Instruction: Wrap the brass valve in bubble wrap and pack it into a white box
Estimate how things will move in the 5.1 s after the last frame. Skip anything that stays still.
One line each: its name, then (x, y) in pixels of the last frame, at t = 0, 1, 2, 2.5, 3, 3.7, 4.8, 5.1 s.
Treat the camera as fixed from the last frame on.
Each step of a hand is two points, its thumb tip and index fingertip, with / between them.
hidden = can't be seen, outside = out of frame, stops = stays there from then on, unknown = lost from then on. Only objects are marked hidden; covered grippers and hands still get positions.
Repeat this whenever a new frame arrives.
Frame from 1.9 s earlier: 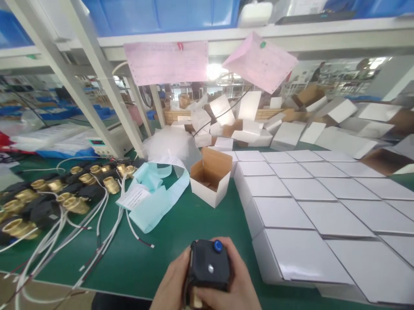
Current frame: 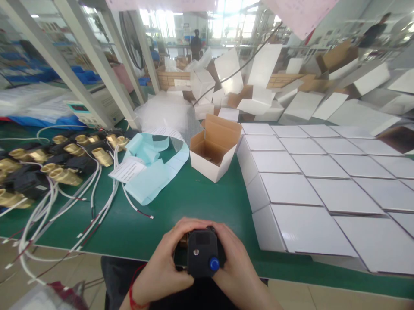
brass valve with black actuator and white cable: (202, 253) (201, 224) (196, 219) (148, 104) (172, 45) (166, 81) (158, 81) (158, 81)
left hand: (194, 266)/(206, 230) (193, 237)/(199, 204) (190, 231)/(193, 200) unknown
right hand: (210, 254)/(198, 231) (206, 235)/(204, 201) (203, 230)/(200, 195) (158, 135)/(163, 29) (165, 64)/outside (162, 100)/(171, 32) (156, 99)/(156, 8) (153, 100)/(162, 22)

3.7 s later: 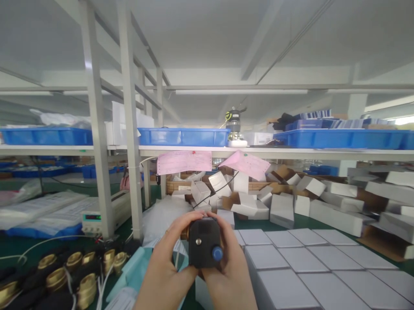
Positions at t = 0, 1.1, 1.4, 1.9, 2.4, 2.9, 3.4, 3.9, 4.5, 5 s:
brass valve with black actuator and white cable: (204, 243) (203, 249) (203, 250) outside outside outside outside outside outside outside
left hand: (193, 259)/(199, 218) (187, 264)/(200, 223) (189, 264)/(200, 223) outside outside outside outside outside outside outside
right hand: (199, 251)/(206, 216) (200, 258)/(205, 217) (199, 261)/(205, 219) outside outside outside outside outside outside outside

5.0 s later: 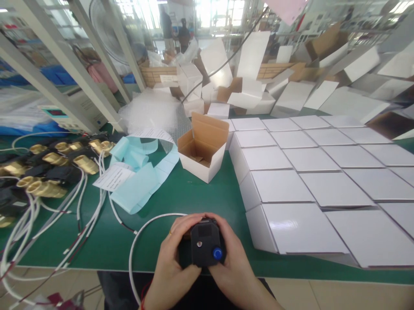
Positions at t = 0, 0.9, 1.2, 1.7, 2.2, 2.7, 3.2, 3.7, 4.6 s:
brass valve with black actuator and white cable: (206, 244) (206, 243) (206, 243) (195, 230) (195, 230) (201, 245) (201, 240) (193, 235) (196, 269)
left hand: (196, 254)/(202, 223) (197, 253)/(201, 221) (196, 254)/(202, 221) (195, 240)/(188, 210) (194, 241)/(186, 212) (195, 251)/(197, 231) (196, 250)/(195, 221) (203, 251)/(181, 224) outside/(195, 242)
right hand: (210, 248)/(204, 219) (208, 248)/(203, 220) (209, 248)/(204, 219) (205, 244)/(202, 218) (204, 245)/(202, 218) (210, 249)/(203, 217) (209, 249)/(204, 216) (192, 258)/(200, 215) (210, 238)/(189, 248)

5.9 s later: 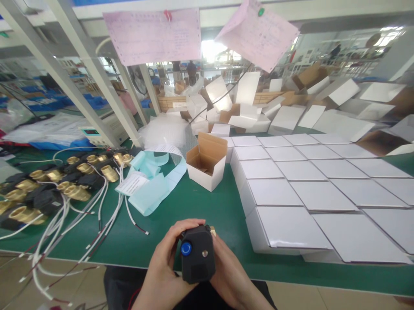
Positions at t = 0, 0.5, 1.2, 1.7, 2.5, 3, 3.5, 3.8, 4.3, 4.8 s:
brass valve with black actuator and white cable: (198, 253) (198, 252) (199, 247) (198, 253) (203, 254) (215, 287) (196, 247) (193, 239) (193, 244) (193, 245)
left hand: (202, 262)/(198, 231) (201, 262)/(197, 230) (203, 258)/(198, 223) (202, 262)/(198, 230) (207, 279)/(196, 230) (216, 307)/(221, 250) (200, 253)/(195, 227) (203, 246)/(193, 222) (198, 251)/(193, 227) (198, 251)/(193, 226)
right hand: (212, 231)/(197, 228) (210, 233)/(194, 230) (215, 232)/(200, 229) (212, 235)/(199, 227) (213, 239)/(197, 233) (192, 260)/(192, 258) (217, 229)/(206, 219) (206, 238)/(200, 220) (204, 246)/(201, 222) (205, 244)/(201, 222)

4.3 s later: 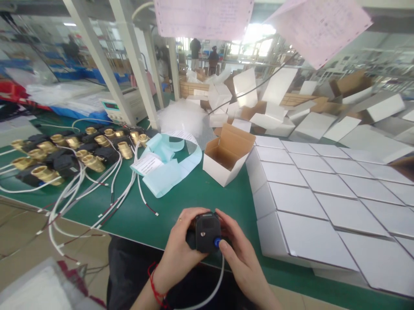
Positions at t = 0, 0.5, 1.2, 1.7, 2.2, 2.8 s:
right hand: (219, 237)/(215, 214) (221, 236)/(216, 214) (221, 238)/(217, 214) (221, 238)/(217, 213) (221, 237)/(217, 213) (225, 226)/(215, 213)

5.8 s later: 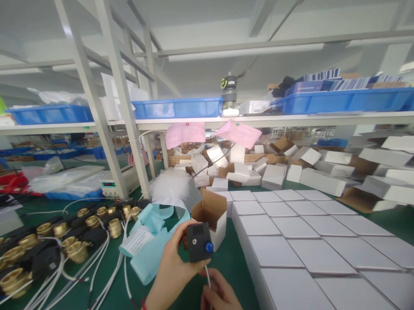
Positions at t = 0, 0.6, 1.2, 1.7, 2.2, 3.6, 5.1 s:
brass valve with black actuator and white cable: (199, 242) (204, 284) (201, 306) (203, 309) outside outside outside
left hand: (204, 255)/(196, 225) (203, 265)/(205, 270) (196, 278)/(199, 262) (188, 281)/(196, 272) outside/(193, 298) (149, 292)/(162, 282) (164, 291)/(170, 292)
right hand: (201, 283)/(199, 277) (213, 295)/(207, 299) (215, 294)/outside (216, 291)/outside outside outside unknown

